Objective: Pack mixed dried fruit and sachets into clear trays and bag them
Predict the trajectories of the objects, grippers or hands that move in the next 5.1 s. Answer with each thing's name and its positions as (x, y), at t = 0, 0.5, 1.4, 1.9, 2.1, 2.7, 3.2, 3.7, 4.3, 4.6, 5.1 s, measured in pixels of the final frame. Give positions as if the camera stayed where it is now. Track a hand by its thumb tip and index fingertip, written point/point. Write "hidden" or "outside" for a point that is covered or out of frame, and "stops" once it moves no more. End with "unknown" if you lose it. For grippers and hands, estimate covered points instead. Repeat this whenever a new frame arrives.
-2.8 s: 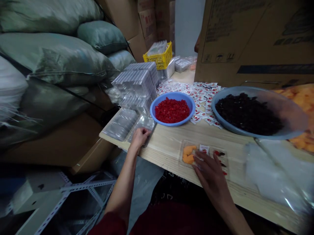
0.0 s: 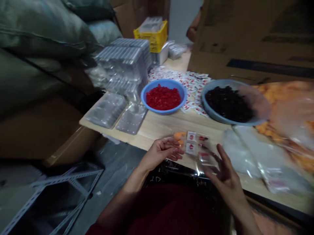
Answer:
clear tray of dried fruit and sachets: (190, 144) (191, 141) (193, 157) (197, 155) (184, 145) (180, 144) (217, 146) (219, 152) (224, 159) (237, 158) (245, 162)
clear plastic tray lid: (192, 155) (193, 141) (195, 157) (202, 154) (188, 145) (183, 144) (222, 146) (224, 152) (230, 159) (244, 158) (253, 162)
clear plastic bag: hidden hidden hidden (254, 149) (247, 152) (245, 151) (244, 149) (244, 150) (240, 153) (247, 152) (258, 159)
left hand: (181, 150)/(180, 144) (179, 131)/(177, 124) (179, 146)/(170, 132) (190, 153)/(186, 145) (181, 147)/(179, 139) (178, 146)/(176, 136) (214, 147)/(208, 139) (219, 156)/(213, 148) (226, 161)/(216, 151) (245, 163)/(237, 154) (238, 165)/(241, 164)
right hand: (205, 168)/(216, 147) (211, 142)/(213, 135) (211, 158)/(215, 145) (232, 157)/(233, 147) (236, 157)/(237, 155) (239, 155)/(240, 162) (246, 159)/(245, 162) (247, 161)/(247, 162) (248, 155)/(243, 156) (240, 158)/(236, 161) (243, 161)/(240, 166)

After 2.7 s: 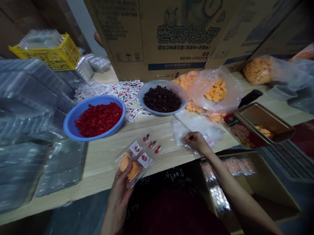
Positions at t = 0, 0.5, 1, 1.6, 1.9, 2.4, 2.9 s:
clear tray of dried fruit and sachets: (138, 159) (166, 141) (169, 146) (175, 149) (181, 143) (185, 144) (187, 144)
clear plastic tray lid: (138, 159) (166, 141) (169, 146) (175, 149) (180, 143) (185, 144) (187, 144)
clear plastic bag: (184, 134) (183, 133) (182, 135) (181, 138) (182, 137) (188, 139) (188, 141)
left hand: (133, 165)/(130, 154) (162, 146)/(158, 139) (167, 152)/(164, 145) (174, 152)/(169, 145) (184, 146)/(180, 140) (181, 150)/(184, 147) (175, 147)/(178, 153)
right hand: (183, 138)/(186, 143) (187, 139)/(189, 141) (188, 140)/(188, 142) (187, 135)/(185, 138) (181, 143)/(180, 147) (182, 145)/(182, 150) (179, 164)/(177, 146)

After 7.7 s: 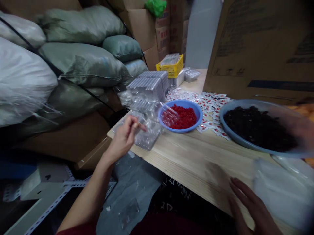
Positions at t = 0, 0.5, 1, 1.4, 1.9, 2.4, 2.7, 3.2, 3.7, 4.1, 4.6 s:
clear compartment tray: (156, 119) (203, 172) (217, 166) stops
red dried fruit piece: hidden hidden hidden (187, 113) (228, 171) (232, 167) stops
dark dried fruit piece: hidden hidden hidden (271, 125) (289, 131) (227, 163) stops
red dried fruit piece: hidden hidden hidden hidden hidden hidden hidden (187, 115) (226, 172) stops
dark dried fruit piece: hidden hidden hidden hidden hidden hidden hidden (277, 131) (290, 129) (224, 173) (224, 175)
left hand: (139, 125)/(140, 126) (203, 149)/(205, 151) (182, 122)/(182, 122) (186, 114)/(184, 112) (230, 173)/(229, 175) (185, 117)/(183, 114) (178, 124)/(176, 122) (190, 117)/(187, 118) (224, 165)/(223, 167) (175, 120)/(173, 114) (176, 117)/(176, 117)

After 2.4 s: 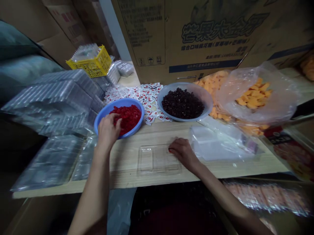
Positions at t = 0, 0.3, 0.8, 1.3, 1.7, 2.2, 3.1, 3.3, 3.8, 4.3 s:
red dried fruit piece: hidden hidden (125, 118) (172, 156) stops
dark dried fruit piece: hidden hidden (193, 104) (196, 101) (171, 157) stops
red dried fruit piece: hidden hidden hidden hidden hidden hidden (129, 120) (172, 158) (171, 163) (171, 163)
left hand: (123, 121)/(122, 118) (125, 128)/(123, 127) (127, 119)/(126, 121) (168, 152)/(169, 152) (120, 126)/(116, 120) (121, 122)/(121, 122) (132, 122)/(132, 120) (170, 156)/(166, 152) (164, 143)/(166, 141) (154, 131)/(158, 130)
right hand: (170, 150)/(169, 151) (187, 124)/(183, 124) (194, 105)/(193, 106) (194, 103)/(195, 104) (172, 158)/(170, 160) (192, 111)/(189, 112) (183, 147)/(181, 144) (176, 159)/(176, 156) (177, 165)/(172, 166) (177, 149)/(174, 148)

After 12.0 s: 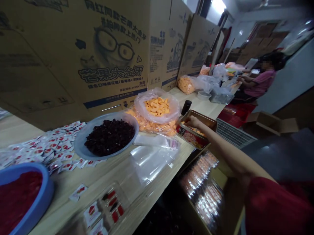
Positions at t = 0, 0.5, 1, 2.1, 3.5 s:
orange mango piece: hidden (184, 124) (174, 129) outside outside
right hand: (183, 122)/(185, 123) (186, 127)/(186, 124) (175, 131)/(176, 131) outside outside

